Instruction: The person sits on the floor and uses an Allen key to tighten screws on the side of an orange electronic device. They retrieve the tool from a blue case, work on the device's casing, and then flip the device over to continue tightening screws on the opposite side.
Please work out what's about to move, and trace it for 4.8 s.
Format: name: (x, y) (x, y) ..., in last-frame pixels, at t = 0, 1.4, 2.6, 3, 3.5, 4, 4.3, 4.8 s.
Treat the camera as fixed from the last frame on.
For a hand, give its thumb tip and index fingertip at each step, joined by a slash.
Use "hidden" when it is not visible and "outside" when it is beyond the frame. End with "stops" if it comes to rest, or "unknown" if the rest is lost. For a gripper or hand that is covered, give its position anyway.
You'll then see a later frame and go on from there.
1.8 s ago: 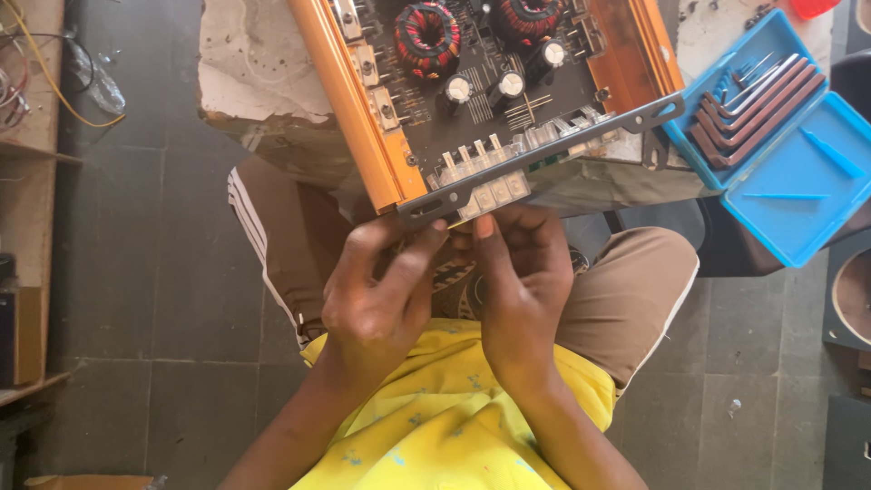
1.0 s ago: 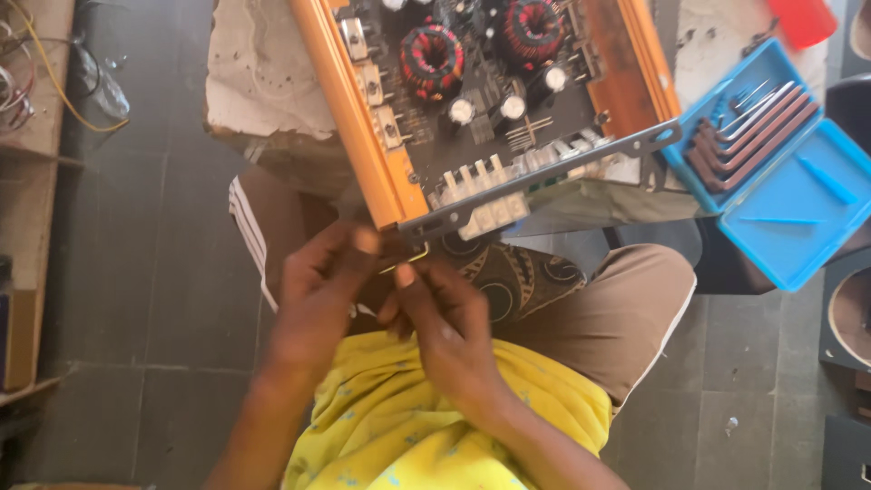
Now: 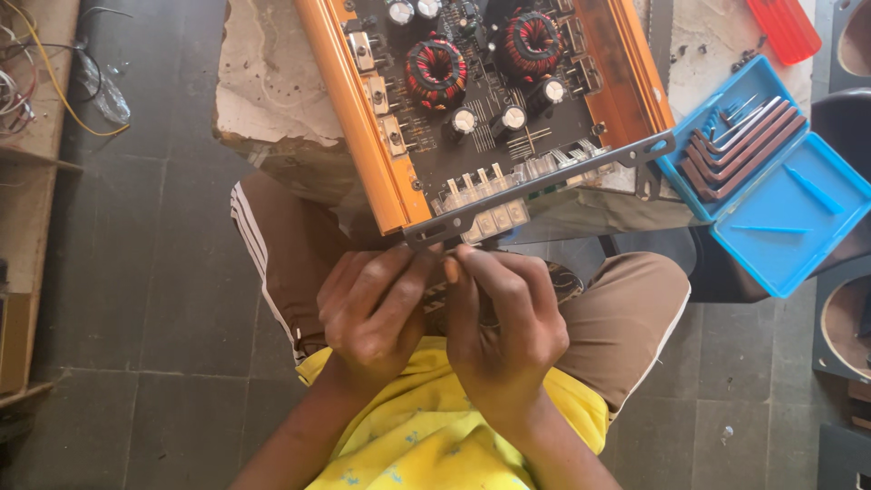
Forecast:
small metal Allen key: hidden (405, 246) hidden (436, 234) (432, 232) (428, 230) (415, 239) (410, 266)
left hand: (425, 279)/(430, 246) (379, 259)/(387, 245) (425, 266)/(418, 243) (416, 228)/(427, 225) (420, 225)/(439, 214) (405, 224)/(421, 216) (402, 220)/(421, 219) (415, 273)/(421, 251)
right hand: (460, 261)/(472, 249) (440, 237)/(431, 222) (449, 234)/(436, 241) (457, 232)/(440, 241) (448, 220)/(429, 244) (435, 243)/(441, 226) (437, 228)/(408, 228) (446, 263)/(435, 261)

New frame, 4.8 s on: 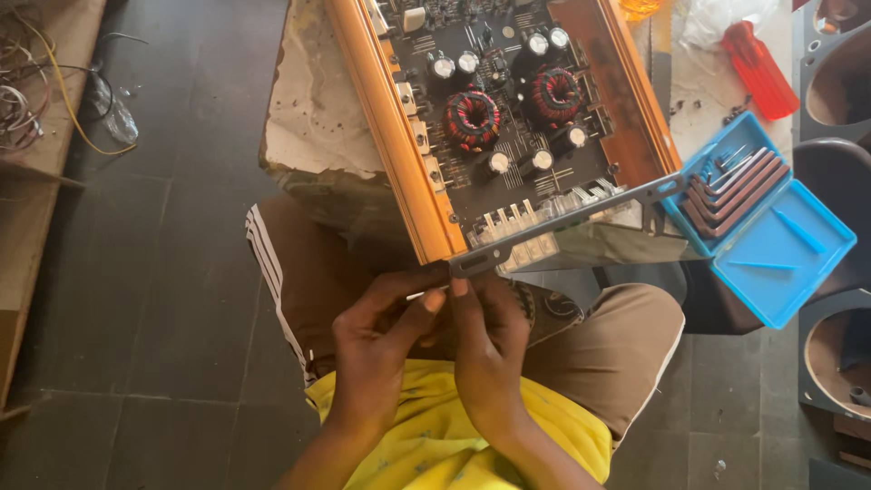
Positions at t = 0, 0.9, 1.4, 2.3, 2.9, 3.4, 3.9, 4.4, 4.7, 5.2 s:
small metal Allen key: (425, 293) (465, 291) (489, 290) (466, 295) (473, 324) (457, 294) (449, 305) (454, 293) (452, 285) (452, 300)
left hand: (430, 300)/(435, 279) (420, 298)/(422, 297) (438, 292)/(444, 281) (439, 277)/(456, 283) (456, 313)/(469, 310) (443, 280)/(456, 266) (429, 276)/(443, 255) (438, 298)/(454, 273) (447, 293)/(458, 267) (436, 288)/(444, 270)
right hand: (459, 291)/(448, 288) (475, 279)/(463, 286) (461, 293)/(456, 291) (465, 319)/(446, 331) (473, 343)/(477, 343) (471, 313)/(482, 312) (435, 326)/(460, 316) (439, 298)/(483, 338) (440, 292)/(486, 316) (444, 276)/(457, 305)

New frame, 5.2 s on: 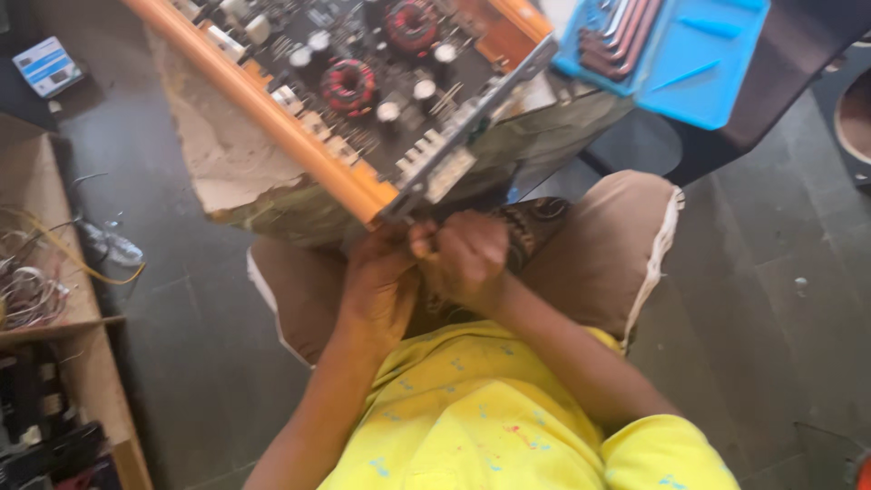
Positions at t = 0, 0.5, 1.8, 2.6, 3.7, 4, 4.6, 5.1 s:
small metal Allen key: (430, 246) (437, 259) hidden (681, 188) (586, 170) (565, 130) (556, 105) (566, 109)
left hand: (420, 246)/(420, 227) (414, 265)/(422, 260) outside (587, 138)/(596, 156) (572, 149)/(580, 148) (554, 145)/(562, 107) (561, 146)/(548, 80) (548, 110)/(565, 85)
right hand: (417, 231)/(443, 251) (428, 299)/(459, 279) (614, 206)/(613, 215) (697, 194)/(731, 188) (606, 180)/(608, 195) (587, 149)/(588, 167) (577, 118)/(590, 139) (585, 124)/(598, 133)

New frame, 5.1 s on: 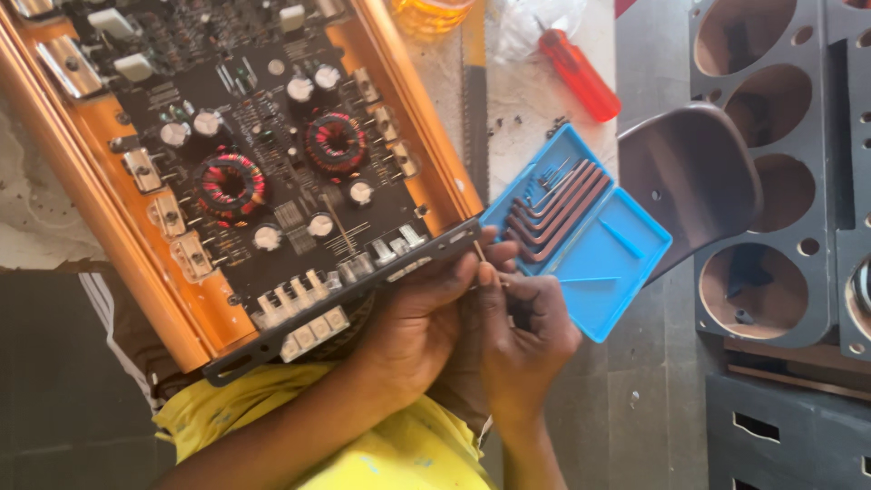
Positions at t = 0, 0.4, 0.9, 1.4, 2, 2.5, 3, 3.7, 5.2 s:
small metal Allen key: (482, 256) (503, 283) (504, 293) (501, 289) (493, 294) (497, 282) (493, 286) (491, 268) (482, 244)
left hand: (460, 264)/(486, 238) (479, 263)/(499, 257) (476, 271)/(504, 270) (472, 269)/(500, 266) (470, 266)/(500, 266) (469, 264)/(489, 257) (469, 263)/(492, 257) (471, 257)/(497, 254) (460, 236)/(475, 221)
right hand: (492, 279)/(501, 291) (501, 300)/(539, 285) (511, 308)/(518, 293) (526, 292)/(504, 296) (475, 320)/(507, 300) (497, 302)/(520, 292) (488, 307)/(509, 291) (497, 285)/(480, 275) (500, 254)/(492, 254)

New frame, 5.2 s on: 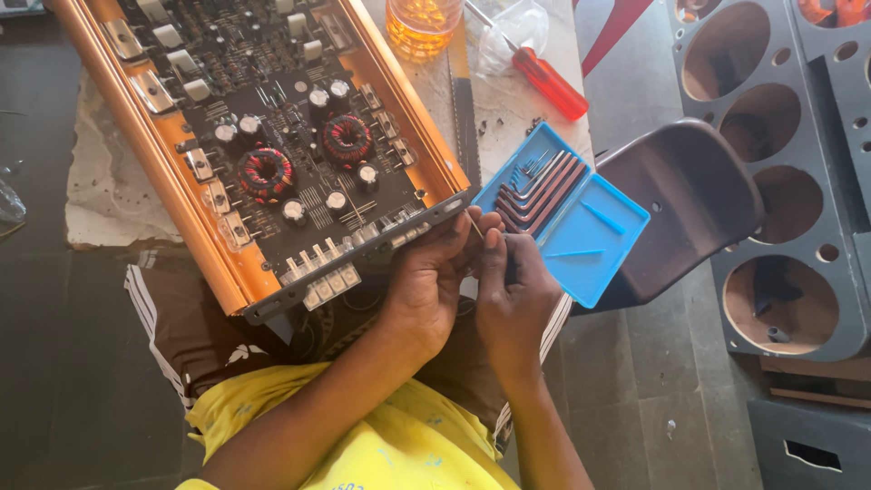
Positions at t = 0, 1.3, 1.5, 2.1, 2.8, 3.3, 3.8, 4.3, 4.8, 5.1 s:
small metal Allen key: (478, 229) (485, 231) (481, 226) (482, 233) (490, 233) (484, 237) (484, 230) (476, 225) (574, 262) (632, 283)
left hand: (458, 223)/(471, 213) (463, 219)/(473, 215) (462, 219)/(475, 214) (462, 216)/(474, 212) (470, 221)/(476, 213) (464, 223)/(478, 214) (466, 229)/(483, 218) (463, 232)/(487, 223) (476, 248)/(493, 250) (547, 266)/(531, 224)
right hand: (493, 235)/(488, 239) (481, 251)/(511, 238) (481, 246)/(496, 242) (477, 255)/(494, 243) (480, 244)/(506, 231) (498, 247)/(504, 235) (490, 236)/(504, 231) (481, 223)/(496, 233) (485, 268)/(497, 260) (619, 297)/(613, 295)

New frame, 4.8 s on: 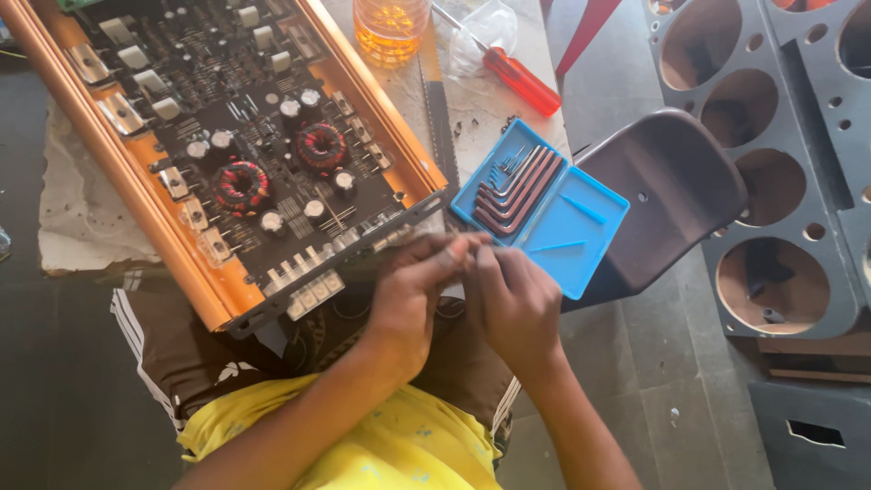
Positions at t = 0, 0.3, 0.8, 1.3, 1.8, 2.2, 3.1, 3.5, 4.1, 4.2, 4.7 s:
small metal Allen key: (558, 251) (616, 268) (590, 276) (585, 270) (567, 303) (552, 314) (504, 349) (381, 363) (323, 375) (326, 372) (308, 346)
blue plastic Allen key case: (540, 207) (543, 206) (558, 221) (551, 220) stops
left hand: (459, 244)/(476, 245) (530, 257)/(511, 216) (518, 248)/(504, 214) (507, 194)/(520, 161) (514, 111)/(520, 110) (505, 118)/(511, 112) (438, 334)/(442, 323) (345, 349)/(357, 339) (283, 370)/(297, 354) (280, 368)/(298, 353) (264, 335)/(282, 327)
right hand: (470, 263)/(481, 255) (604, 283)/(599, 281) (589, 298)/(579, 295) (585, 290)/(576, 286) (593, 308)/(577, 310) (527, 301)/(523, 298) (523, 365)/(525, 363) (402, 371)/(409, 370) (344, 388)/(350, 388) (344, 388)/(351, 385) (317, 372)/(322, 388)

